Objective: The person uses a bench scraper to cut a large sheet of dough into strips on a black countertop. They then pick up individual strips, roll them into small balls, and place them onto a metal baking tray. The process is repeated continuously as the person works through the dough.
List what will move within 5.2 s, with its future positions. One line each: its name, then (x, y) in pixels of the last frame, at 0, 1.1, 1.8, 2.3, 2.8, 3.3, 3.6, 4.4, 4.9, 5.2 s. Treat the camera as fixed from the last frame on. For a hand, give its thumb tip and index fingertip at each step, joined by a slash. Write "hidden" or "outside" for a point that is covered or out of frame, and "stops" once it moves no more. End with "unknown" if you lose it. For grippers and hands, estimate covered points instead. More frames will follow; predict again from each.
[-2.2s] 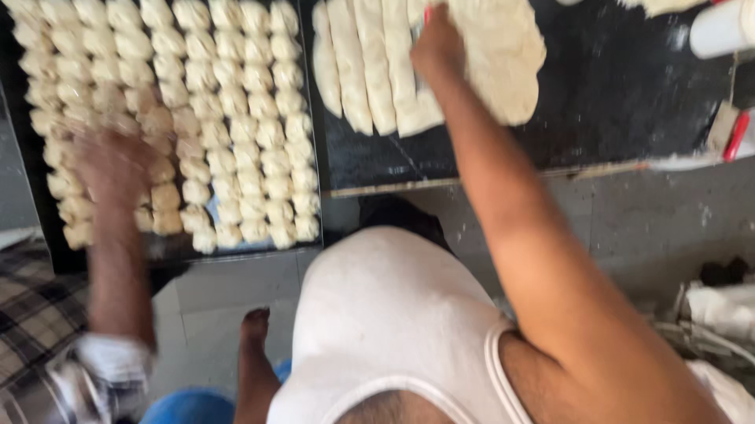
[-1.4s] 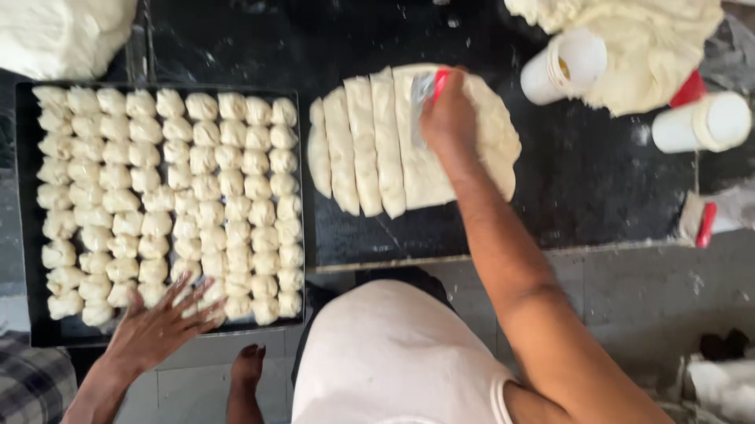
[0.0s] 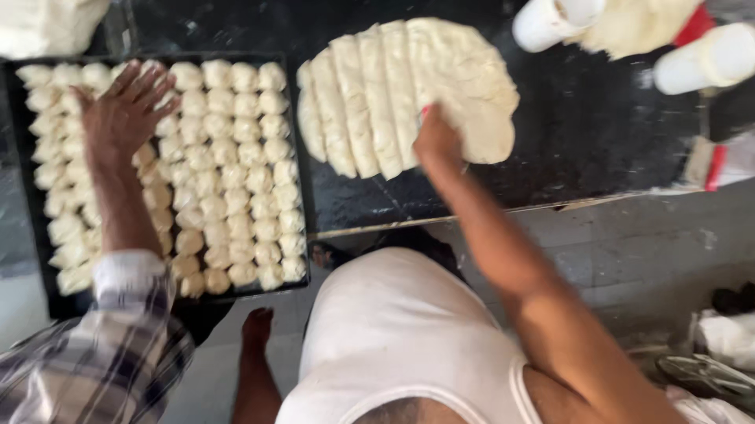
bench scraper with red handle: (423, 118) (422, 94) (459, 52) (427, 82) (442, 63) (473, 72) (459, 77) (468, 185) (492, 96) (476, 108)
left hand: (265, 286)/(256, 281) (226, 303)/(257, 279) (282, 315)/(280, 314) (293, 311)/(285, 306) (209, 162)/(232, 136) (275, 292)/(265, 290) (267, 333)/(257, 328) (270, 323)/(264, 324) (283, 342)/(275, 340) (279, 324)/(268, 322)
right hand: (424, 127)/(435, 103) (426, 107)/(438, 81) (467, 39)/(475, 32) (428, 98)/(442, 72) (445, 82)/(453, 61) (477, 79)/(501, 52) (466, 66)/(471, 56) (467, 154)/(470, 139) (499, 97)/(514, 78) (478, 107)/(485, 92)

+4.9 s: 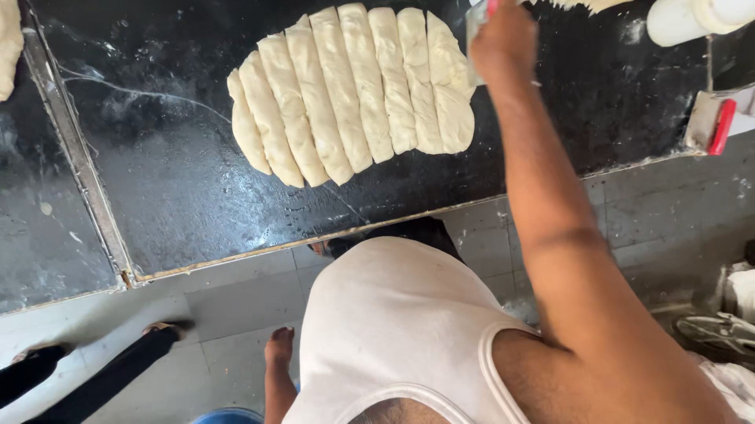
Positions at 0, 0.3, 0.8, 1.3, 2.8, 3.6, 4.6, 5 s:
bench scraper with red handle: (478, 29) (465, 48) (483, 57) (522, 84) (384, 41) stops
long dough strip: (270, 120) (270, 120) (270, 120) (270, 120) (275, 151) (378, 173) (389, 170) (363, 170)
left hand: (297, 316)/(290, 315) (290, 298)/(281, 298) (294, 280)/(290, 281) (298, 280)/(289, 281) (291, 184)/(284, 161) (350, 195)/(343, 194) (329, 200)/(329, 188) (280, 194)/(286, 184)
right hand: (485, 29)/(500, 4) (466, 47)/(472, 29) (484, 74)/(503, 40) (525, 75)/(553, 59) (310, 140)/(312, 106) (437, 183)/(423, 169) (373, 209)/(352, 195) (330, 215)/(307, 200)

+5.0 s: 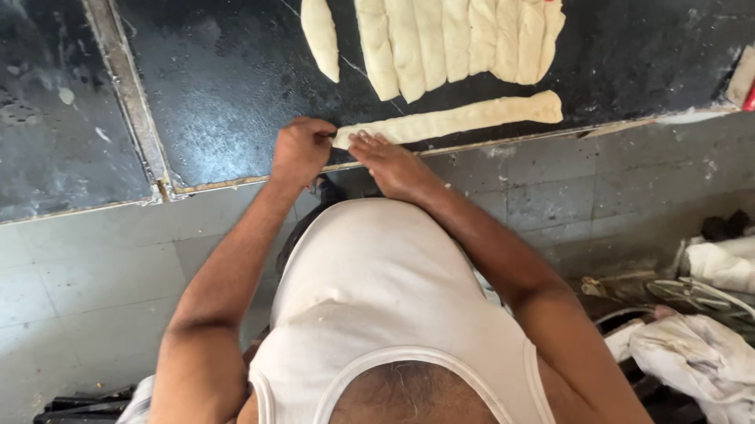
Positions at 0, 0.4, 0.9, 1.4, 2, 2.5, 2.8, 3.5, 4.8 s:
bench scraper with red handle: outside outside outside (347, 134) (459, 144) (520, 132) (513, 90) (497, 7) (497, 7)
long dough strip: (446, 121) (443, 118) (428, 121) (428, 121) hidden hidden hidden hidden hidden
small dough piece: hidden hidden hidden hidden (328, 154) (328, 154) (298, 156) (209, 181) (274, 240)
left hand: (324, 136)/(332, 126) (228, 160)/(223, 155) (232, 173)/(228, 168) (226, 171)/(221, 167) (242, 161)/(240, 157) (257, 156)/(254, 152) (284, 157)/(270, 140) (272, 160)/(262, 138) (324, 169)/(306, 153)
right hand: (375, 167)/(353, 148) (352, 150)/(335, 130) outside (364, 119)/(357, 89) (466, 121)/(469, 98) (526, 113)/(531, 94) (534, 49)/(544, 28) (295, 92)/(289, 80) (327, 193)/(323, 180)

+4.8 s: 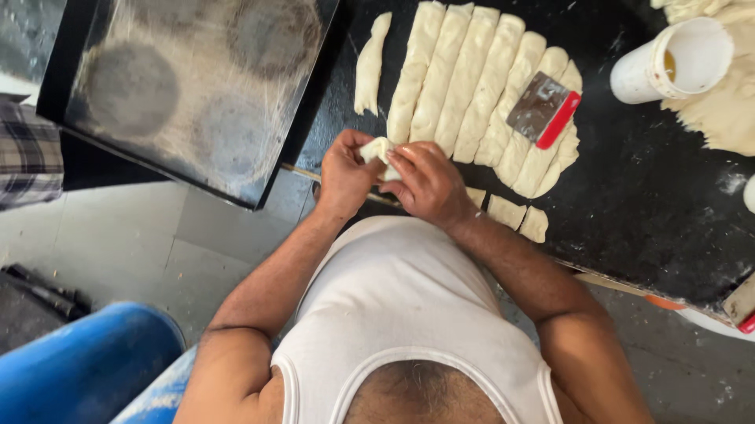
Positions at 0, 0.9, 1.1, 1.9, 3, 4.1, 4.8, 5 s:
small dough piece: (380, 157) (373, 164) (332, 140) (363, 136) outside outside stops
small dough piece: (404, 165) (404, 165) (404, 165) (404, 165) (404, 165) (364, 163) (297, 127) (293, 125)
left hand: (385, 158)/(376, 140) (381, 167)/(383, 149) (349, 135)/(352, 137) (372, 133)/(374, 119) (192, 152)/(190, 143) (366, 165)/(367, 151) (310, 134)/(306, 122) (308, 130)/(303, 121)
right hand: (388, 172)/(393, 159) (382, 166)/(388, 162) (402, 203)/(403, 194) (376, 146)/(374, 132) outside (382, 141)/(377, 136) (375, 101)/(371, 101) (362, 151)/(359, 150)

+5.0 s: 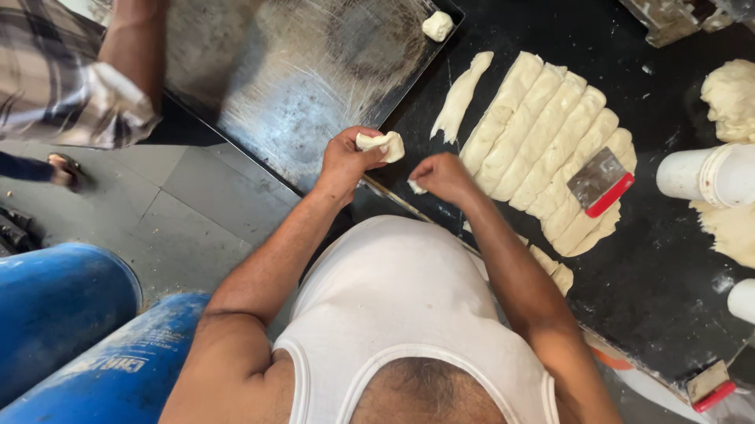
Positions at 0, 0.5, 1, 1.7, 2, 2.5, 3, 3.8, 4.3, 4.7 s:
small dough piece: (382, 145) (426, 182) (442, 178) (430, 168) (423, 134) (412, 15) (438, 57) stops
small dough piece: (473, 223) (473, 223) (473, 223) (473, 223) (473, 223) (473, 223) (475, 219) (401, 169) (409, 162) (454, 180)
left hand: (383, 149)/(379, 139) (422, 181)/(425, 172) (444, 183)/(455, 164) (416, 177)/(426, 153) (357, 160)/(361, 146) (270, 134)/(268, 127) (379, 149)/(381, 141) (405, 173)/(404, 159) (411, 161)/(407, 148) (448, 185)/(451, 162)
right hand: (418, 179)/(415, 176) (426, 170)/(436, 162) (442, 177)/(459, 155) (429, 182)/(433, 170) (413, 147)/(426, 117) (434, 2)/outside (481, 214)/(496, 217) (472, 145)/(472, 147) (437, 187)/(435, 183) (464, 170)/(468, 154)

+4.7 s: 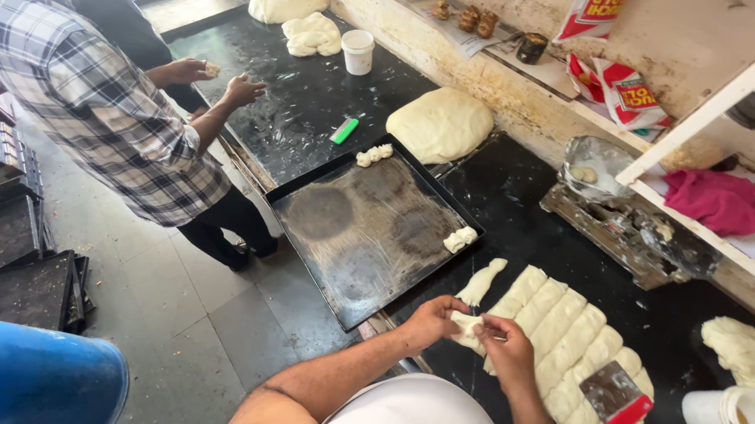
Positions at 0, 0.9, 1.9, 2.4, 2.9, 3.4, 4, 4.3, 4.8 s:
small dough piece: (467, 329) (464, 335) (484, 212) (470, 226) (457, 239) stops
small dough piece: outside outside outside outside (477, 412) (450, 331) (454, 332) (449, 319) (460, 251)
left hand: (462, 333)/(467, 316) (463, 338)/(468, 328) (371, 281)/(374, 271) (393, 275)/(397, 270) (461, 352)/(465, 341) (453, 324)/(459, 315) (456, 332)/(454, 318) (447, 311)/(453, 304) (379, 269)/(383, 261)
right hand: (477, 331)/(481, 320) (477, 335)/(484, 335) (484, 223)/(492, 221) (565, 293)/(566, 295) (485, 400)/(492, 399) (460, 332)/(470, 322) (469, 322)/(479, 315) (460, 318)/(464, 308) (462, 252)/(475, 243)

